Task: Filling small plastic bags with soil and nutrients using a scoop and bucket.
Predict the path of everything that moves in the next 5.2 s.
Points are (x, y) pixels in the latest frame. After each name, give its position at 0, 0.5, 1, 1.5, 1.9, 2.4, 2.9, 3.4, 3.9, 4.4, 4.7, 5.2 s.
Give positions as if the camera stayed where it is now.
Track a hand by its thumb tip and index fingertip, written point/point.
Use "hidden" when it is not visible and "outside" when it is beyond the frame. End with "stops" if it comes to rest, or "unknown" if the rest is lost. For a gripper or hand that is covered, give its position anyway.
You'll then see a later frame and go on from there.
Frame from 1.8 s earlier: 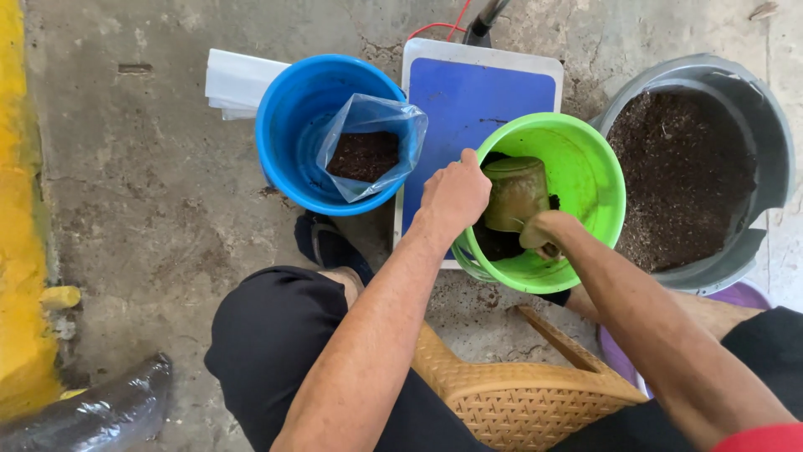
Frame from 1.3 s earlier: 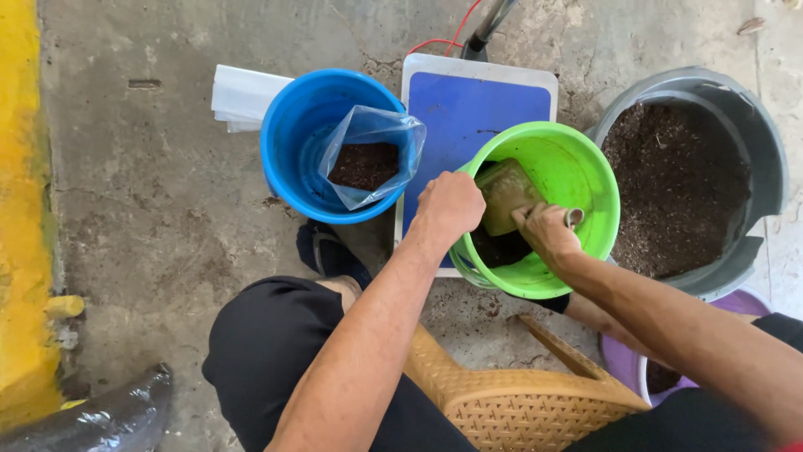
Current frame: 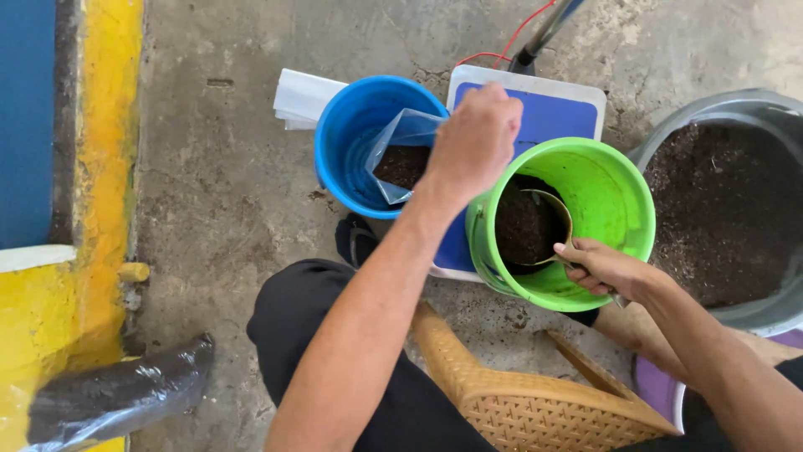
stained yellow-green scoop: (534, 229) (563, 237) (564, 222) (561, 229) (591, 227) (561, 150) (474, 120) (455, 126) (458, 115) (442, 120) (440, 119) (437, 116)
clear plastic bag of soil: (401, 156) (401, 156) (401, 156) (401, 156) (401, 156) (408, 156) (392, 161) (388, 165) (395, 173) stops
left hand: (512, 119)/(506, 135) (445, 195)/(423, 198) (430, 226)/(410, 207) (420, 223)/(401, 209) (409, 223)/(397, 208) (399, 214)/(394, 205) (396, 207)/(389, 194) (384, 162)/(370, 150) (365, 154)/(363, 169) stops
right hand: (556, 245)/(568, 260) (587, 272)/(584, 274) (585, 255)/(579, 261) (581, 265)/(580, 276) (613, 275)/(613, 294) (599, 222)/(593, 211) (525, 179)/(520, 157) (509, 175)/(507, 159) (514, 167)/(513, 151) (499, 172)/(505, 145) (495, 174)/(501, 145) (490, 176)/(496, 149)

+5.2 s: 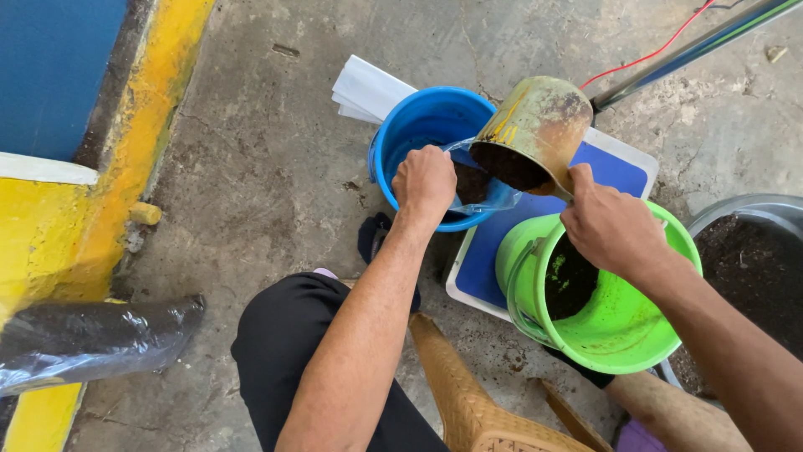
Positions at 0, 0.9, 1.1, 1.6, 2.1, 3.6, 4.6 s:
stained yellow-green scoop: (533, 137) (525, 123) (521, 127) (514, 140) (513, 136) outside (787, 320)
green plastic bucket: (601, 286) (601, 286) (601, 286) (601, 286) (601, 286) (535, 214) (540, 198)
clear plastic bag of soil: (477, 183) (488, 186) (488, 189) (479, 199) (481, 200) (574, 217) (574, 217)
left hand: (448, 153)/(440, 170) (450, 155)/(441, 168) (449, 154)/(440, 167) (446, 154)/(439, 167) (446, 153)/(439, 165) (485, 261)/(483, 255) (474, 230)/(468, 206)
right hand: (571, 206)/(582, 183) (560, 204)/(571, 186) (560, 207)/(571, 190) (558, 217)/(558, 200) (554, 218)/(555, 198) (744, 334)/(728, 325) (735, 337)/(724, 335)

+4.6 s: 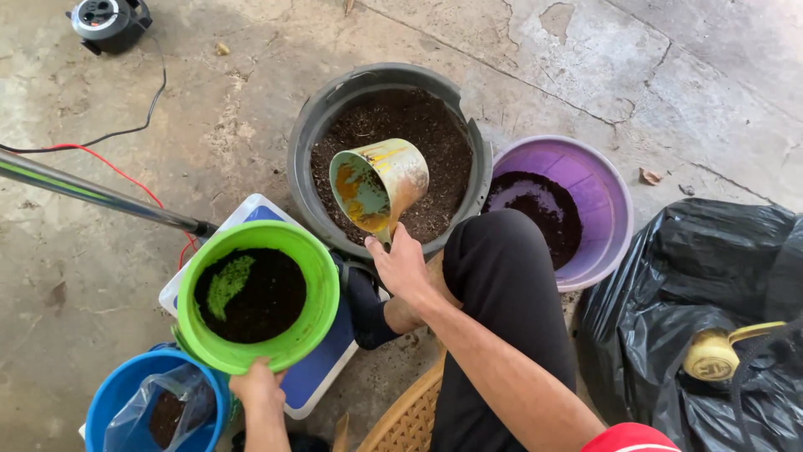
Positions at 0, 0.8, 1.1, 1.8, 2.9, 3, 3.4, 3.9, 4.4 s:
stained yellow-green scoop: (379, 186) (372, 192) (334, 262) (310, 282) (366, 258) (355, 268) (312, 282) (341, 271) (331, 269)
green plastic bucket: (257, 298) (239, 302) (277, 297) (304, 296) (298, 295) (302, 294) (305, 289) (316, 286) (316, 286)
clear plastic bag of soil: (163, 411) (163, 411) (163, 411) (163, 411) (163, 411) (163, 411) (163, 411) (163, 411) (199, 376)
left hand: (266, 359)/(249, 352) (211, 360)/(202, 349) (248, 344)/(223, 326) (282, 326)/(260, 315) (317, 311)/(287, 313) (311, 309)/(285, 310) (279, 319)/(302, 325) (194, 357)/(158, 350) (198, 339)/(196, 350)
right hand: (371, 240)/(385, 229) (372, 252)/(391, 249) (380, 311)/(385, 290) (369, 282)/(347, 256) (360, 304)/(369, 300) (351, 307)/(359, 308) (328, 297)/(337, 310) (330, 282)/(365, 290) (344, 270)/(363, 268)

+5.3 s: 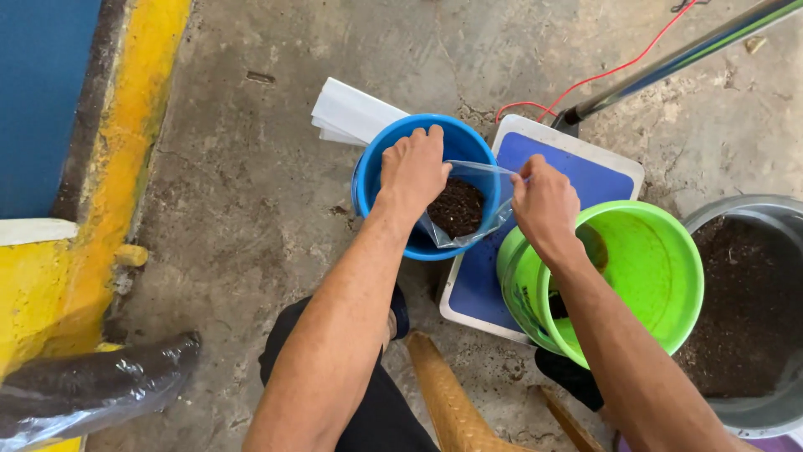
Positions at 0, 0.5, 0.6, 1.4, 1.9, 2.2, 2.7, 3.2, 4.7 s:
stained yellow-green scoop: (590, 250) (590, 250) (590, 250) (590, 250) (599, 244) (706, 290) (706, 281) (658, 218) (567, 173)
clear plastic bag of soil: (462, 205) (469, 193) (469, 198) (487, 197) (491, 196) (493, 199) (502, 199) (490, 189) (474, 194)
left hand: (446, 161)/(433, 144) (425, 149)/(427, 150) (425, 151)/(427, 150) (473, 126)/(439, 114) (474, 121)/(440, 112) (478, 118)/(443, 110) (484, 117)/(450, 108) (461, 142)/(452, 142) (455, 164)/(469, 140)
right hand: (511, 177)/(524, 176) (528, 201)/(545, 175) (531, 205)/(553, 175) (660, 256)/(678, 250) (590, 280)/(598, 293) (674, 344)/(669, 360) (667, 333)/(656, 340) (624, 299)/(618, 286) (573, 250)/(585, 224)

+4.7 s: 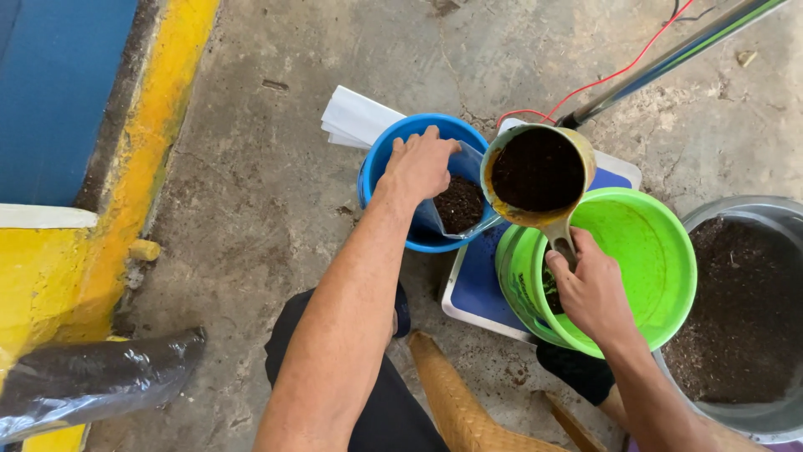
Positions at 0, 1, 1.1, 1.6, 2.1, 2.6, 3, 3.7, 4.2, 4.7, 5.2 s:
stained yellow-green scoop: (538, 175) (533, 164) (528, 164) (526, 160) (523, 156) (520, 158) (517, 149) (509, 159) (504, 165) (608, 141) (670, 288)
left hand: (444, 175)/(456, 153) (433, 177)/(458, 133) (432, 175)/(458, 133) (435, 178)/(458, 134) (429, 176)/(455, 134) (435, 175)/(455, 135) (432, 180)/(455, 139) (435, 173)/(452, 138) (430, 175)/(450, 135) (425, 176)/(445, 141) (467, 216)/(469, 208)
right hand: (552, 252)/(564, 229) (536, 253)/(548, 231) (533, 255)/(548, 228) (531, 249)/(545, 226) (532, 246)/(545, 222) (532, 246)/(543, 225) (529, 240)/(539, 218) (528, 242)/(533, 224) (527, 245)/(529, 230) (563, 245)/(584, 231) (626, 363)/(628, 351)

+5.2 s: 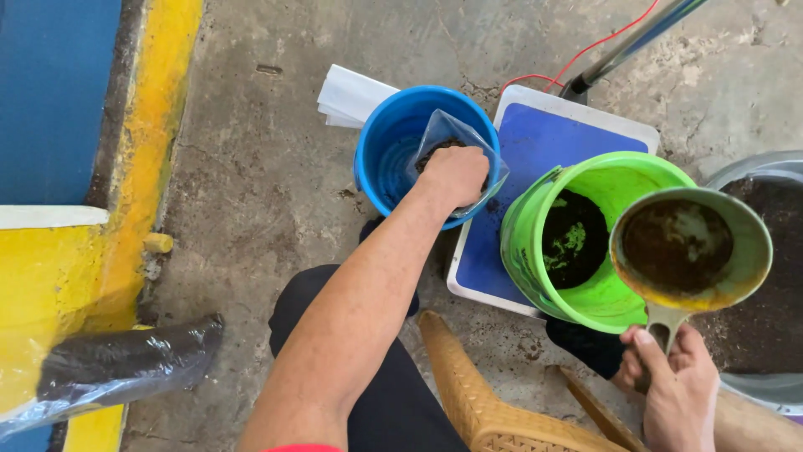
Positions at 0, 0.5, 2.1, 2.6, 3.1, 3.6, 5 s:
stained yellow-green scoop: (690, 250) (723, 307) hidden hidden hidden (690, 266) (689, 263)
clear plastic bag of soil: (458, 161) (446, 165) hidden hidden (445, 186) (445, 186) hidden
right hand: (643, 332)/(646, 320) (668, 388)/(673, 374) unknown

